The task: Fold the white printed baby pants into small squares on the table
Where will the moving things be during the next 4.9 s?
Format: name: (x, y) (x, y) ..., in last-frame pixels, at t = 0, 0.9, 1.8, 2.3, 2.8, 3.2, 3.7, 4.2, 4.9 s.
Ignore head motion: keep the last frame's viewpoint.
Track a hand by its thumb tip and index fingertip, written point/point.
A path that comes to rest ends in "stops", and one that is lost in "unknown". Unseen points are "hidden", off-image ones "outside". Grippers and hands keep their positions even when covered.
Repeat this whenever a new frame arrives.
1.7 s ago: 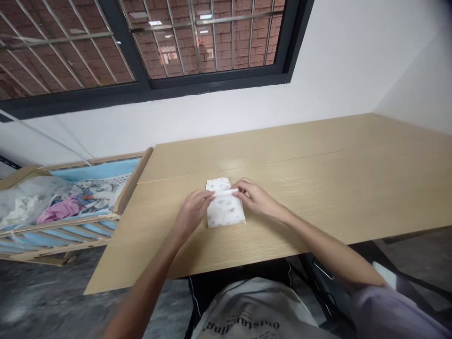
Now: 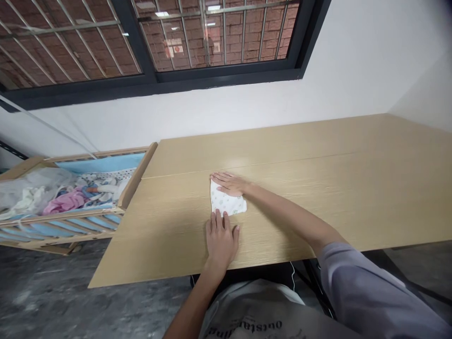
left hand: (236, 227)/(227, 213) (216, 218)/(221, 216) (219, 212)/(220, 213) (216, 189)/(217, 189) (226, 192)/(221, 181) (233, 204)/(223, 187) (229, 212)/(221, 192) (225, 197)/(225, 194) (225, 212)/(221, 207)
right hand: (218, 189)/(210, 179) (242, 215)/(236, 208) (248, 203)/(246, 208) (240, 183)/(239, 184) (231, 196)/(230, 181) (231, 207)/(230, 185) (237, 212)/(234, 186) (244, 198)/(236, 189) (232, 193)/(228, 185)

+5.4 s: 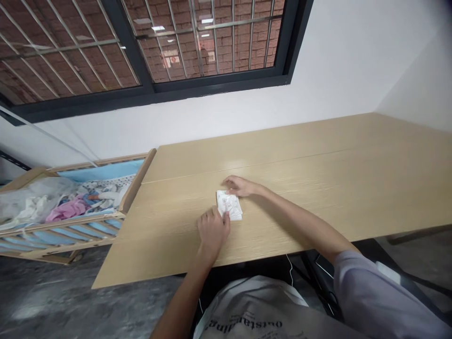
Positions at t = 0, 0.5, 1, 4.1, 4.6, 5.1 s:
white printed baby pants: (229, 205) (228, 203) (229, 206) (163, 317) (124, 322) (188, 274)
left hand: (226, 214)/(219, 214) (248, 233)/(238, 224) (245, 231)/(236, 216) (145, 309)/(144, 308) unknown
right hand: (226, 193)/(222, 184) (228, 223)/(214, 215) (228, 201)/(217, 191) (183, 298)/(181, 292) (177, 299)/(169, 304) (223, 240)/(219, 223)

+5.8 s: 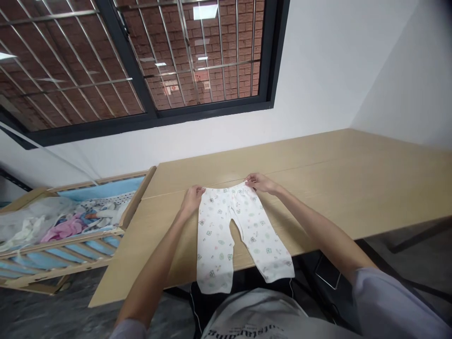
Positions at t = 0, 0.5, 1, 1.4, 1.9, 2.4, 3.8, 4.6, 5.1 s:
white printed baby pants: (232, 218) (231, 212) (231, 209) (231, 207) (229, 207) (229, 207) (219, 222) (217, 223) (216, 216)
left hand: (204, 189)/(205, 193) (210, 187)/(207, 184) unknown
right hand: (243, 184)/(245, 184) (240, 181)/(241, 181) (237, 180)/(237, 179) (240, 178)/(240, 178) (238, 179)/(240, 179) (237, 181)/(241, 180) (206, 188)/(205, 182) (202, 187)/(202, 184) (211, 262)/(193, 251)

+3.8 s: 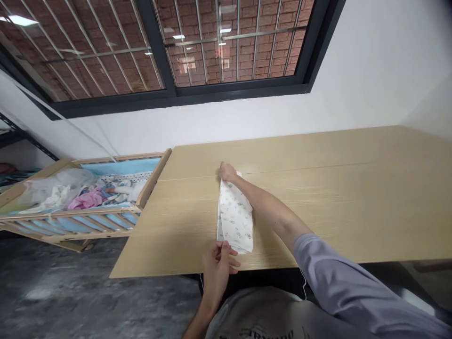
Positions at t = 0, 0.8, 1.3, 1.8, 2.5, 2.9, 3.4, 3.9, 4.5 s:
white printed baby pants: (235, 214) (234, 214) (234, 208) (233, 210) (233, 213) (233, 211) (237, 216) (242, 213) (237, 195)
left hand: (231, 238)/(232, 249) (223, 251)/(222, 268) (247, 273)/(241, 252) (245, 270)/(244, 247) (244, 271)/(244, 248) (233, 259)/(233, 244) (230, 269)/(235, 260) (227, 251)/(237, 244) (226, 177)/(227, 176)
right hand: (222, 176)/(221, 170) (219, 174)/(219, 172) (227, 254)/(209, 240) (226, 224)/(214, 213) (228, 185)/(221, 178) (230, 211)/(222, 206) (258, 270)/(248, 256) (265, 244)/(255, 239) (243, 175)/(241, 176)

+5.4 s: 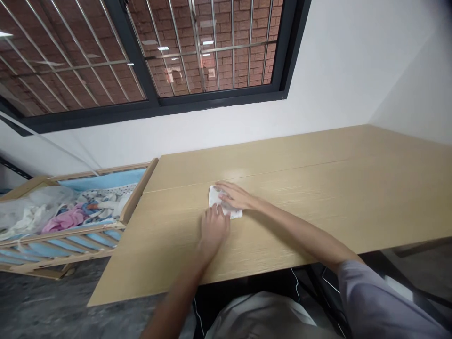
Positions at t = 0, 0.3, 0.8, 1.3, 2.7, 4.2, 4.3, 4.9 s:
left hand: (226, 211)/(221, 206) (234, 232)/(230, 226) (230, 230)/(226, 220) (228, 231)/(226, 221) (210, 197)/(212, 198) (228, 205)/(219, 193) (227, 205)/(217, 193) (227, 210)/(217, 194)
right hand: (220, 197)/(213, 188) (215, 231)/(201, 223) (217, 204)/(209, 196) (217, 194)/(210, 185) (236, 191)/(234, 193) (227, 208)/(223, 193) (226, 208)/(225, 192) (232, 211)/(226, 195)

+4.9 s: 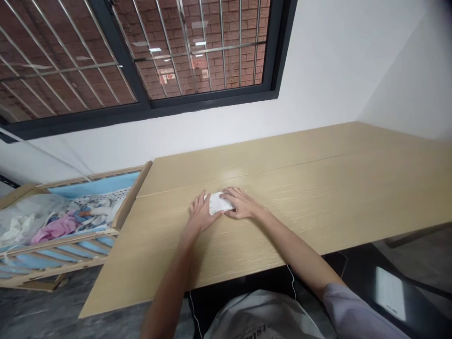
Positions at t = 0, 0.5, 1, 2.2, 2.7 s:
white printed baby pants: (220, 202) (218, 198) (222, 196) (224, 209) (225, 212)
left hand: (222, 211)/(212, 196) (214, 206)/(214, 203) (213, 204)/(209, 200) (247, 238)/(233, 227) (247, 237)/(233, 220)
right hand: (227, 212)/(221, 196) (228, 205)/(224, 199) (225, 189)/(222, 176) (227, 230)/(213, 220) (225, 211)/(215, 202)

